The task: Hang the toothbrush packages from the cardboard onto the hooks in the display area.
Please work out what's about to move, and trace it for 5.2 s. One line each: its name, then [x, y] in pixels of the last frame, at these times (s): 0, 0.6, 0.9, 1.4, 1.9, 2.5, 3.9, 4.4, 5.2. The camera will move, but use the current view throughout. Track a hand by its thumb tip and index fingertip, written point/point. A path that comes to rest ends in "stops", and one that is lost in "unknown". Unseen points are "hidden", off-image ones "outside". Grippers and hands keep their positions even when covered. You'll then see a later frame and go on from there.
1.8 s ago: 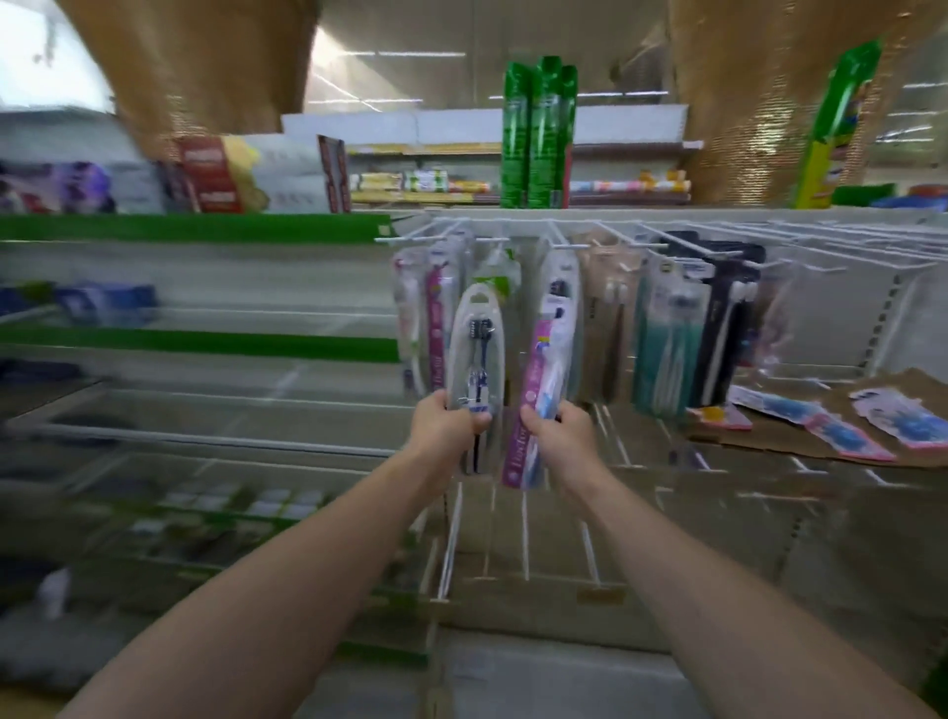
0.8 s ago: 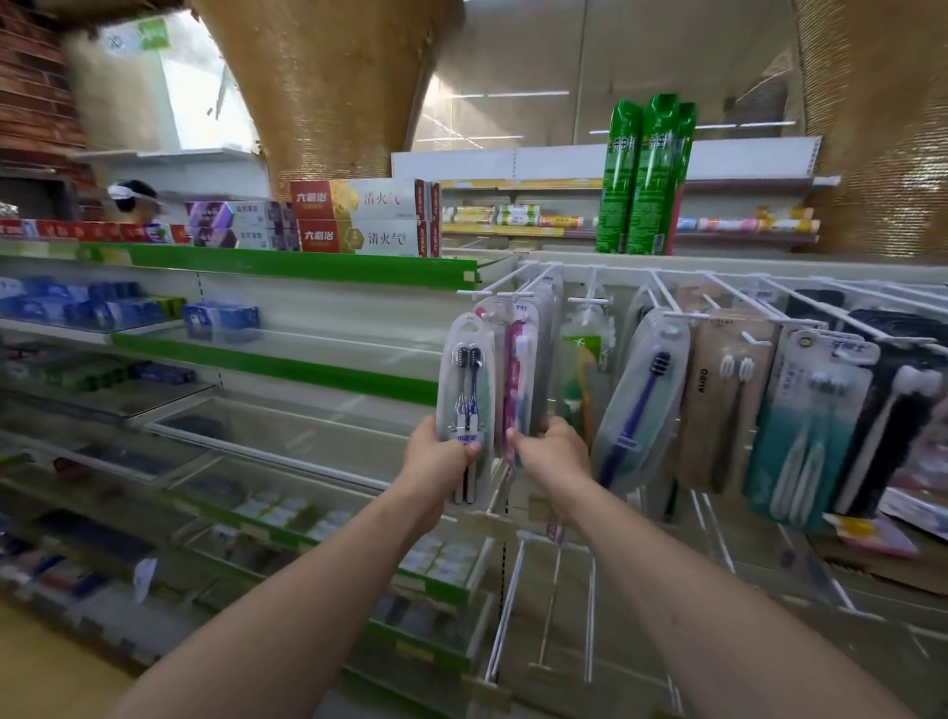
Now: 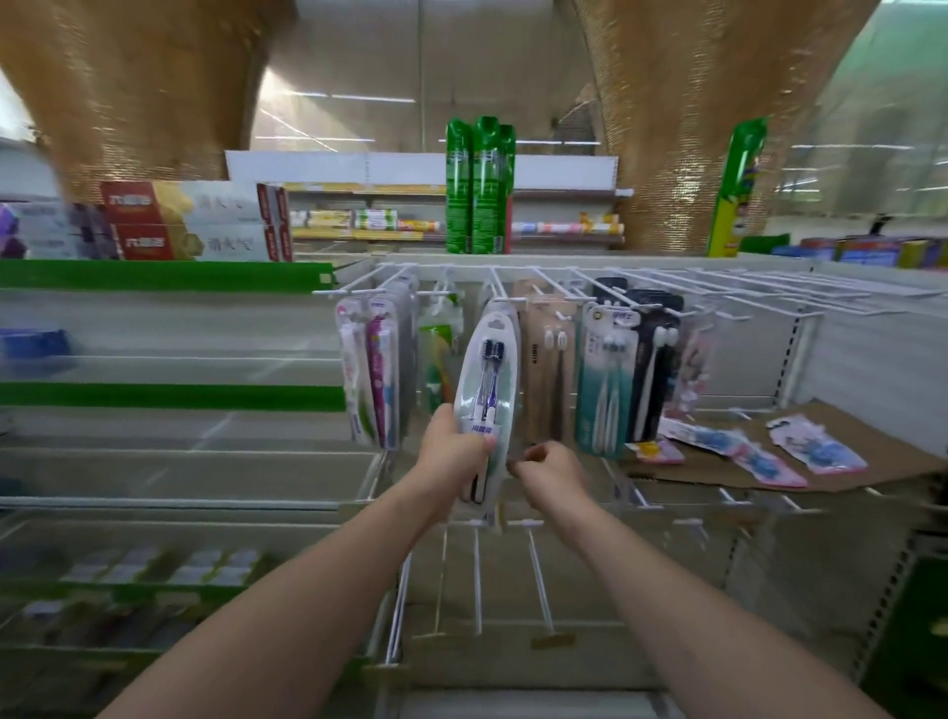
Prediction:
clear oval twin toothbrush pack: [486, 403] [499, 384] stops
pink kids toothbrush pack, yellow bunny: [653, 451] [653, 451] [653, 451] [653, 451] [653, 451] [653, 451] [712, 438] [722, 447] [758, 432]
pink kids toothbrush pack, teal figures: [702, 436] [702, 436] [702, 436] [702, 436] [702, 436] [702, 436] [747, 434] [752, 438] [799, 418]
left hand: [486, 438]/[474, 417] [509, 407]/[491, 395] [488, 400]/[464, 387] [529, 436]/[525, 423] [621, 479]/[616, 461] [714, 476]/[702, 459] [736, 450]/[720, 438] [752, 457]/[703, 431] [783, 441]/[752, 414]
right hand: [506, 462]/[518, 461] [529, 425]/[539, 422] [533, 421]/[543, 421] [557, 451]/[567, 441] [640, 484]/[638, 477] [735, 458]/[728, 452] [764, 444]/[753, 423] [763, 438]/[770, 439] [782, 452]/[796, 433]

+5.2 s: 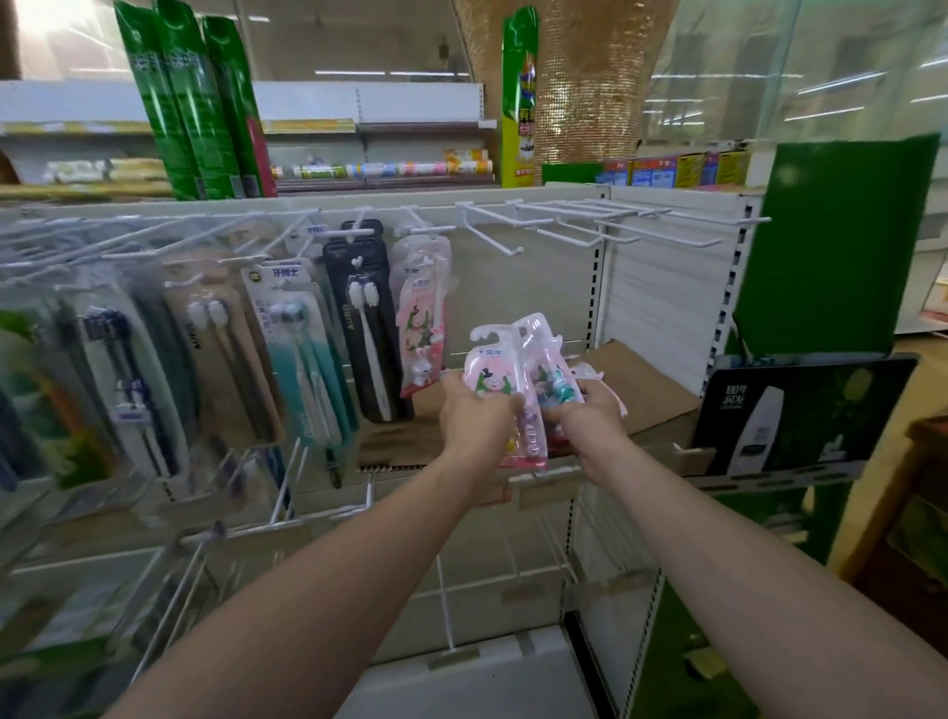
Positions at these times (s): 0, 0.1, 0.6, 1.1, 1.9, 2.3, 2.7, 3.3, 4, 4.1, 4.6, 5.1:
pink kids toothbrush pack, yellow bunny: [501, 397] [486, 405] [393, 402] [390, 401] [442, 326] [427, 324] [425, 331] [425, 331] [425, 331] [425, 331] [425, 331] hidden
pink kids toothbrush pack, teal figures: [548, 374] [530, 362] [454, 324] [424, 305] hidden hidden hidden hidden hidden hidden hidden hidden
pink kids toothbrush pack, blue figures: [531, 427] [531, 427] [531, 427] [531, 427] [531, 427] [531, 427] [543, 419] [536, 415] [563, 398] [561, 404] [489, 424] [443, 334]
pink kids toothbrush pack, blue bunnies: [600, 388] [600, 388] [600, 388] [600, 388] [600, 388] [600, 388] [583, 394] [577, 397] [614, 389] [612, 382] [585, 384] [540, 372]
left hand: [515, 407]/[482, 379] [488, 413]/[456, 378] [393, 411]/[358, 382] [379, 411]/[361, 387] [408, 378]/[392, 344] [428, 380]/[432, 374] [531, 413]/[529, 404] [564, 428]/[515, 408] [576, 412]/[530, 394] [566, 418]/[529, 402] [507, 449]/[474, 434] [463, 379]/[431, 345]
right hand: [525, 417]/[549, 390] [508, 422]/[530, 389] [435, 365]/[466, 342] [427, 376]/[472, 369] [466, 318]/[461, 311] [472, 355]/[483, 344] [583, 390]/[589, 384] [578, 401]/[598, 396] [593, 414]/[620, 398] [584, 417]/[616, 392] [549, 441]/[597, 403] [518, 431]/[562, 386]

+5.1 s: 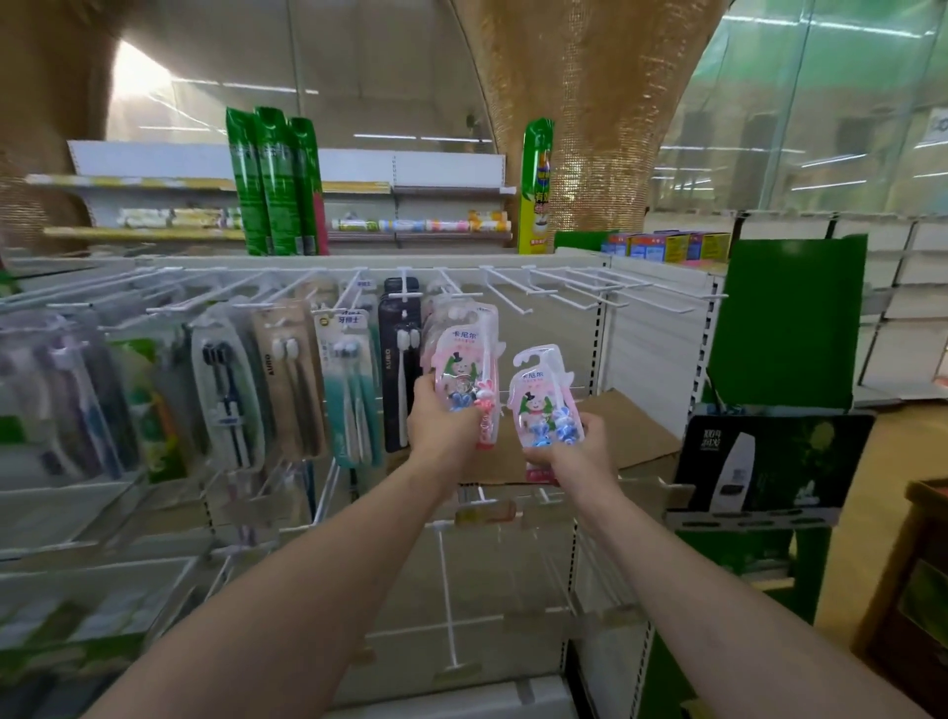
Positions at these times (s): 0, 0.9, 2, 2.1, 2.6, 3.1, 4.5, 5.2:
pink kids toothbrush pack, blue bunnies: [544, 411] [505, 382] [453, 371] [452, 372] [447, 365] [451, 353] stops
black twin toothbrush pack: [401, 368] [401, 368] [401, 368] [401, 368] [400, 345] [402, 335] stops
left hand: [480, 410]/[456, 382] [442, 401]/[400, 399] [397, 405]/[376, 393] [396, 403]/[377, 387] [425, 369]/[417, 344] [418, 341]/[405, 321] [417, 333]/[409, 325] [410, 337]/[404, 328]
right hand: [522, 455]/[560, 421] [480, 429]/[517, 400] [431, 427]/[491, 389] [434, 425]/[482, 385] [441, 400]/[461, 364] [441, 383]/[452, 348] [432, 390]/[445, 356] [441, 377]/[438, 336]

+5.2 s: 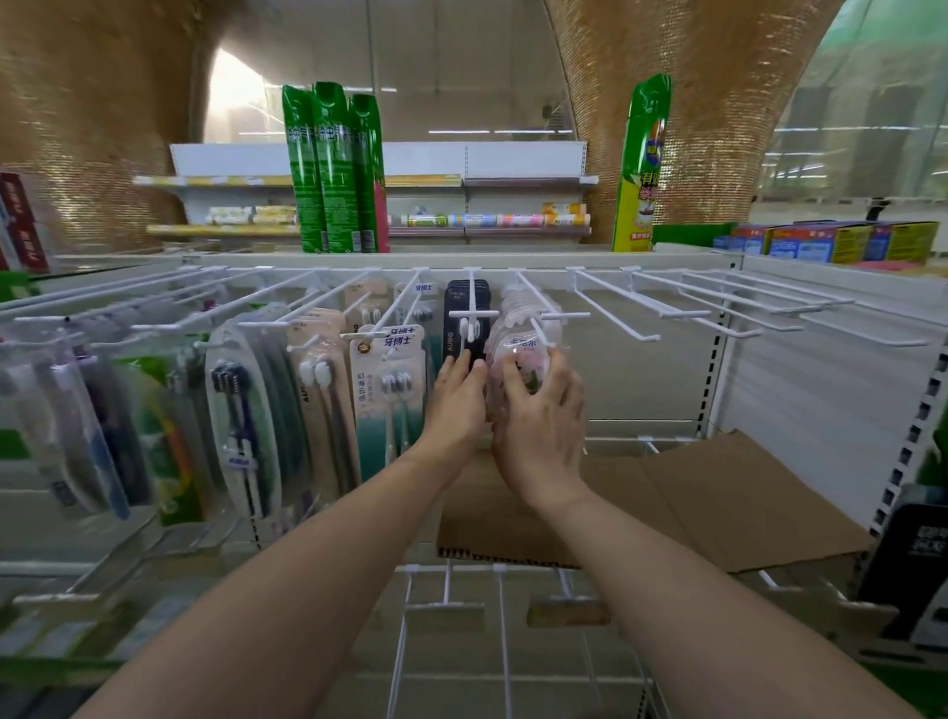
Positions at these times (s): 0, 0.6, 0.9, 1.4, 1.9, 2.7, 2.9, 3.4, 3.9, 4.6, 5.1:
teal and white twin toothbrush pack: [391, 408] [391, 408] [391, 408] [391, 408] [391, 408] [393, 402] [394, 398] [394, 399] [394, 406] [389, 427] [399, 400]
beige twin toothbrush pack: [323, 408] [323, 408] [323, 408] [323, 408] [323, 408] [323, 408] [323, 408] [323, 408] [323, 408] [322, 399] [338, 384]
left hand: [475, 360]/[468, 346] [475, 350]/[471, 340] [478, 352]/[471, 341] [489, 355]/[497, 361] [456, 395]/[468, 427] [424, 389]/[425, 425] [424, 390]/[424, 426] [419, 392]/[422, 427] [417, 398]/[417, 431] [341, 444]/[337, 416] [343, 423]/[341, 353]
right hand: [514, 413]/[513, 360] [513, 393]/[515, 349] [513, 397]/[512, 348] [506, 411]/[516, 375] [478, 442]/[477, 412] [438, 384]/[458, 344] [426, 374]/[459, 324] [436, 361]/[454, 317] [426, 381]/[431, 347] [402, 402]/[412, 387] [385, 393]/[390, 365]

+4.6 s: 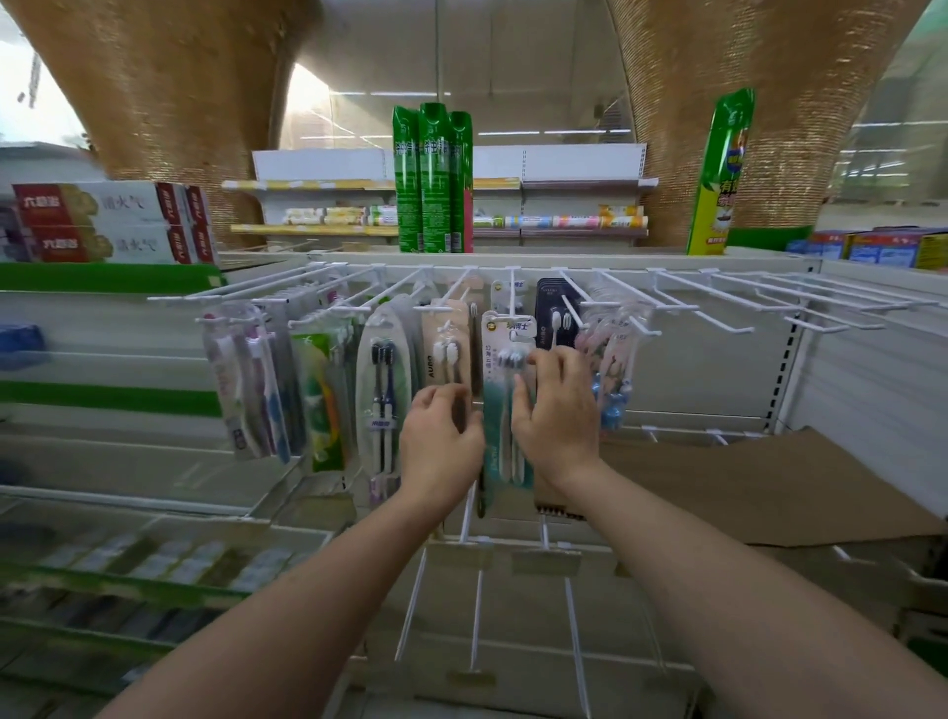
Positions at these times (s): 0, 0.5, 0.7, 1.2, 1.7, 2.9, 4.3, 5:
clear oval twin toothbrush pack: [384, 403] [384, 403] [384, 403] [384, 403] [384, 403] [384, 403] [411, 356] [416, 352]
teal and white twin toothbrush pack: [508, 397] [508, 378] [511, 367] [511, 339] [511, 338] [506, 347] stops
beige twin toothbrush pack: [447, 374] [454, 363] [458, 356] [463, 335] stops
green toothbrush pack: [321, 397] [321, 397] [321, 397] [321, 397] [321, 397] [321, 397] [361, 350] [374, 335]
left hand: [474, 408]/[467, 386] [465, 394]/[462, 336] [479, 391]/[472, 331] [492, 348]/[478, 307] [485, 348]/[479, 309] [387, 386]/[401, 398] [379, 376]/[363, 322] [375, 367]/[376, 315]
right hand: [523, 376]/[531, 365] [499, 371]/[502, 348] [503, 370]/[502, 342] [499, 327]/[505, 303] [505, 333]/[510, 300] [425, 427]/[437, 388] [398, 371]/[401, 318] [403, 375]/[400, 317]

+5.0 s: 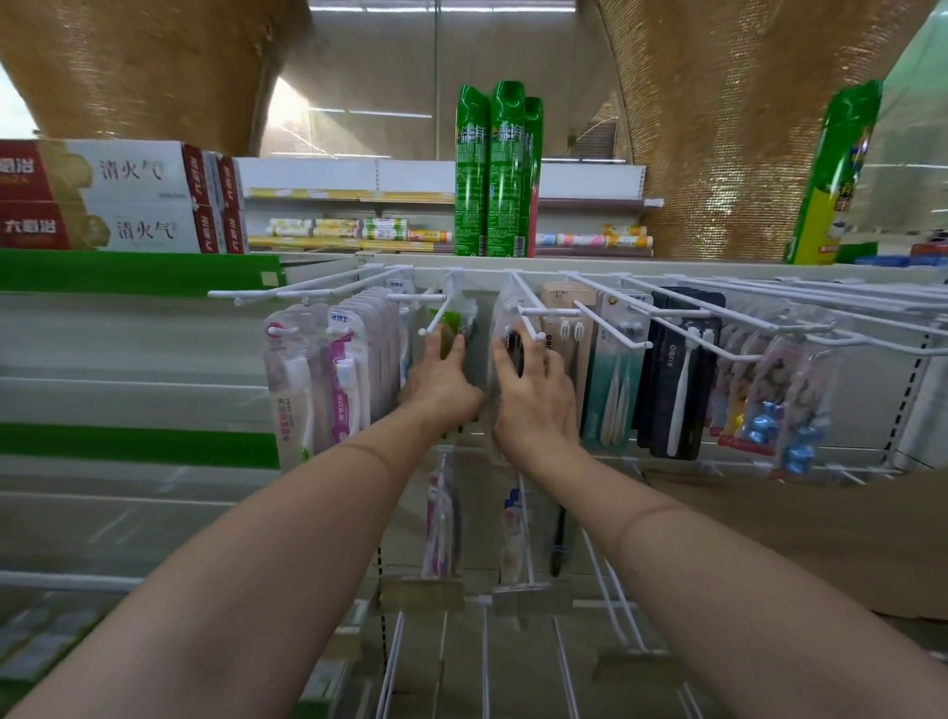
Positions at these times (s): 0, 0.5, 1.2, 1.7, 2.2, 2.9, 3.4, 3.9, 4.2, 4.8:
purple toothbrush pack: [348, 388] [348, 388] [346, 416] [348, 414] [365, 391] [377, 367] [378, 370] [378, 378] [370, 385] [370, 378]
white and pink toothbrush pack: [296, 391] [296, 391] [299, 411] [320, 385] [345, 372] [369, 354] [370, 354] [362, 366] [354, 364] [344, 369]
left hand: [467, 397]/[460, 330] [468, 395]/[460, 366] [274, 385]/[296, 377] [319, 388]/[336, 338] [336, 379]/[356, 332] [356, 365]/[370, 331] [360, 363]/[374, 330] [351, 379]/[358, 343] [337, 387]/[342, 356] [305, 426]/[317, 411]
right hand: [508, 408]/[506, 333] [507, 441]/[503, 353] [334, 453]/[357, 388] [344, 399]/[351, 352] [361, 389]/[365, 332] [377, 367]/[392, 317] [380, 372]/[393, 320] [375, 396]/[390, 334] [375, 406]/[391, 351] [360, 463]/[385, 424]

